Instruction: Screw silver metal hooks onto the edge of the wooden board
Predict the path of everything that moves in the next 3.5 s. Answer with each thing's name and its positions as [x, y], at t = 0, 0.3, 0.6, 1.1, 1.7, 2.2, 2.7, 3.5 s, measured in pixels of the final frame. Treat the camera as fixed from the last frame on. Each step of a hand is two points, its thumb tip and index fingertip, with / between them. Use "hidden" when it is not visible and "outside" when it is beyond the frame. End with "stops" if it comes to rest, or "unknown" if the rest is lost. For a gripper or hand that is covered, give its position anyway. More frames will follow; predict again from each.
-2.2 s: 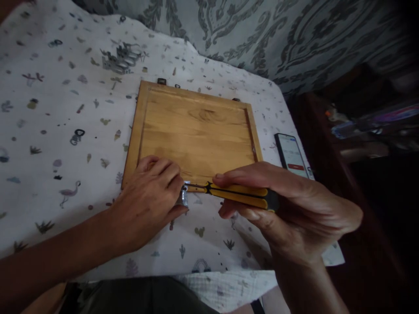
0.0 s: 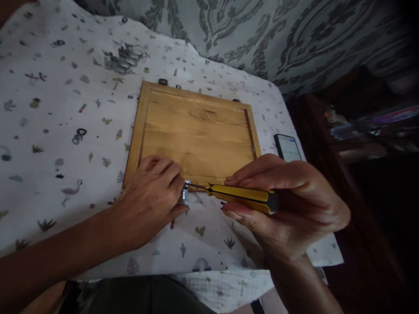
yellow and black screwdriver: [236, 194] [238, 189] [237, 194] [235, 195] [261, 194] [249, 196] [243, 197] [242, 200]
right hand: [208, 206]/[240, 191] [219, 200]/[232, 174] [222, 207]/[231, 186] [214, 207]/[225, 186] [251, 198]/[260, 179] [239, 194]/[247, 183] [221, 200]/[232, 190] [224, 217]/[229, 182]

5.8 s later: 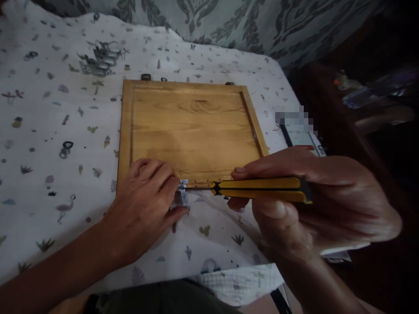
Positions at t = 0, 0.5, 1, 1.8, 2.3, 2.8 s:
yellow and black screwdriver: hidden hidden [230, 202] [239, 197] hidden hidden

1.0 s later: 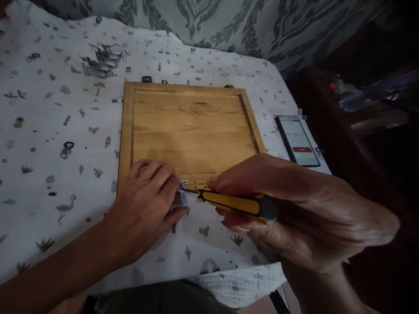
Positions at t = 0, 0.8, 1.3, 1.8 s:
yellow and black screwdriver: [229, 201] [237, 197] hidden hidden
right hand: [221, 213]/[208, 195] [223, 208]/[216, 187] unknown

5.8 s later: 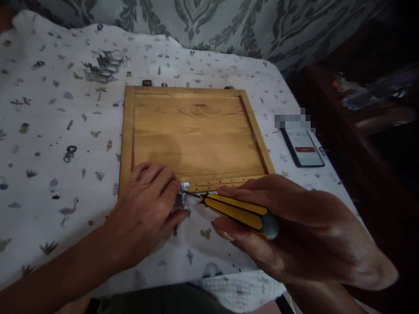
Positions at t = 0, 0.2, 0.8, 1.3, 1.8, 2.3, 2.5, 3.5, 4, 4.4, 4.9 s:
yellow and black screwdriver: hidden [234, 202] [242, 196] [249, 192] [239, 189] [228, 196] [228, 195] [246, 197] [234, 194] [228, 191] [225, 197]

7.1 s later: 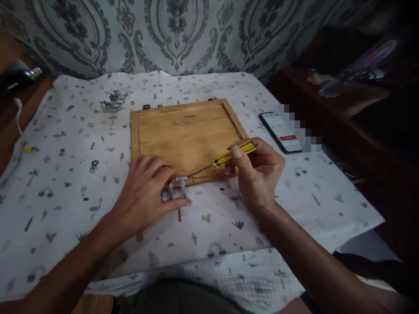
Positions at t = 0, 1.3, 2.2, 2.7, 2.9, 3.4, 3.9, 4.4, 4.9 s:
yellow and black screwdriver: [225, 159] [229, 160] [227, 160] [228, 159] [228, 160] [228, 160] [217, 163] [201, 167] [192, 164]
left hand: [186, 196]/[176, 177] [176, 203]/[170, 183] [179, 205]/[167, 185] [186, 204]/[175, 180] [187, 198]/[178, 178] [186, 196]/[179, 185] stops
right hand: [229, 146]/[233, 156] [234, 148]/[234, 154] [232, 149]/[232, 155] [234, 149]/[234, 157] [234, 149]/[234, 157] [232, 150]/[232, 158] [211, 162]/[215, 160] [184, 177]/[195, 173] [181, 174]/[184, 171]

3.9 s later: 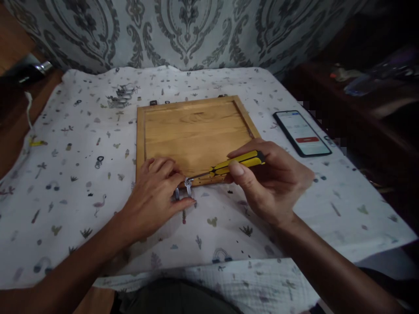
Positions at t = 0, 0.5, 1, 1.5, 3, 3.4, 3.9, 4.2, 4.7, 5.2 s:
yellow and black screwdriver: [228, 166] [211, 170] [201, 166] [203, 162] [200, 162] [202, 162] [238, 139] [219, 157] [209, 160] [204, 161]
right hand: [222, 164]/[227, 162] [192, 179]/[204, 175] [190, 177]/[192, 173] [181, 174]/[202, 171] [176, 173]/[196, 172] [174, 171]/[196, 169] [223, 118]/[232, 145] [198, 149]/[216, 160] [189, 155]/[204, 162] [183, 165]/[195, 168]

